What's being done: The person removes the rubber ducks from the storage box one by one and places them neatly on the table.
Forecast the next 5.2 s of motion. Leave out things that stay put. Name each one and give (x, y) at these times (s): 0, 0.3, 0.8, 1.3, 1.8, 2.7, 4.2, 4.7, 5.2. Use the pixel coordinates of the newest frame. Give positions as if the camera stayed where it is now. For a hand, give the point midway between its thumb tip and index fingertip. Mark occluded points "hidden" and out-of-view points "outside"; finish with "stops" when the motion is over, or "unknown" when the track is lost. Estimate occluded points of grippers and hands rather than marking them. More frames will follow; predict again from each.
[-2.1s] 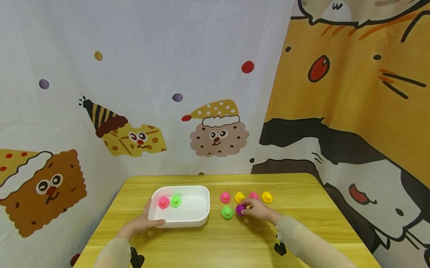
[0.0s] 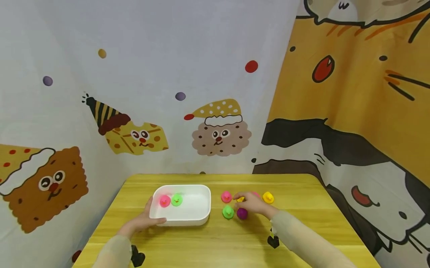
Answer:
right hand: (235, 203) (223, 198) (203, 192) (189, 191) (181, 195) (177, 200) (181, 203) stops

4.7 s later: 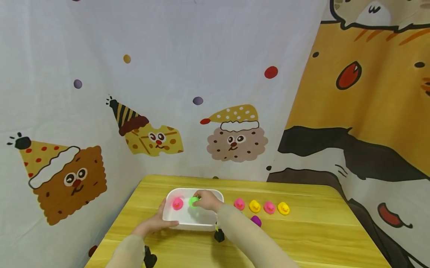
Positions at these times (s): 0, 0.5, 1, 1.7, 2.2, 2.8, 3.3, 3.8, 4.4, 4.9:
green rubber duck: (194, 202) (197, 204) (202, 202) (204, 202) (203, 201) (206, 200) (209, 198) (213, 195) (224, 195) (231, 195)
right hand: (193, 204) (196, 205) (200, 204) (202, 203) (202, 201) (204, 201) (208, 198) (213, 195) (223, 195) (231, 195)

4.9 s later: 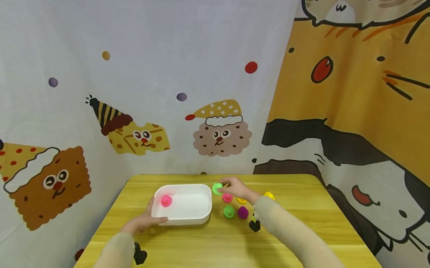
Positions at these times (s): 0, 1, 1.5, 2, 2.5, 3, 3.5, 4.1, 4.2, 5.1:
green rubber duck: (218, 188) (236, 193) (246, 199) (253, 203) (256, 208) (257, 211) stops
right hand: (218, 189) (237, 193) (247, 199) (255, 202) (257, 209) (258, 213) (258, 213) (256, 207) (252, 204) (206, 190)

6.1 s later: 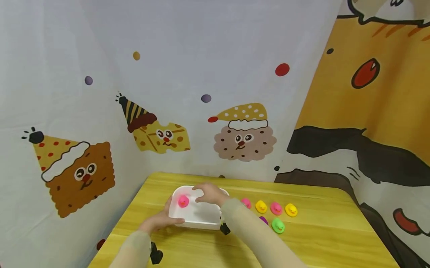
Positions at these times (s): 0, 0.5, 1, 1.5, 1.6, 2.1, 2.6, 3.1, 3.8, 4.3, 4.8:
pink rubber duck: (183, 202) (183, 202) (183, 202) (184, 201) (184, 202) (184, 206) (184, 206) (185, 209) (188, 207) (194, 207) (199, 205)
right hand: (195, 196) (188, 200) (185, 203) (184, 203) (184, 204) (184, 207) (183, 207) (184, 210) (187, 208) (193, 207) (198, 207)

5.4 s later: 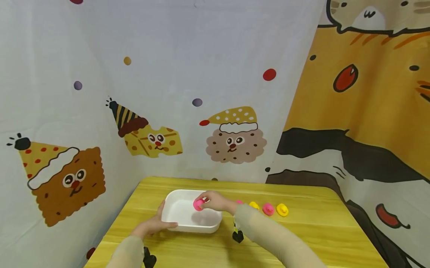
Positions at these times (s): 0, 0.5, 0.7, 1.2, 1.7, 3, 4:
pink rubber duck: (199, 204) (208, 201) (212, 200) (221, 198) (232, 198) (269, 208) (285, 221)
right hand: (198, 206) (208, 202) (212, 201) (222, 199) (232, 198) (270, 207) (287, 222)

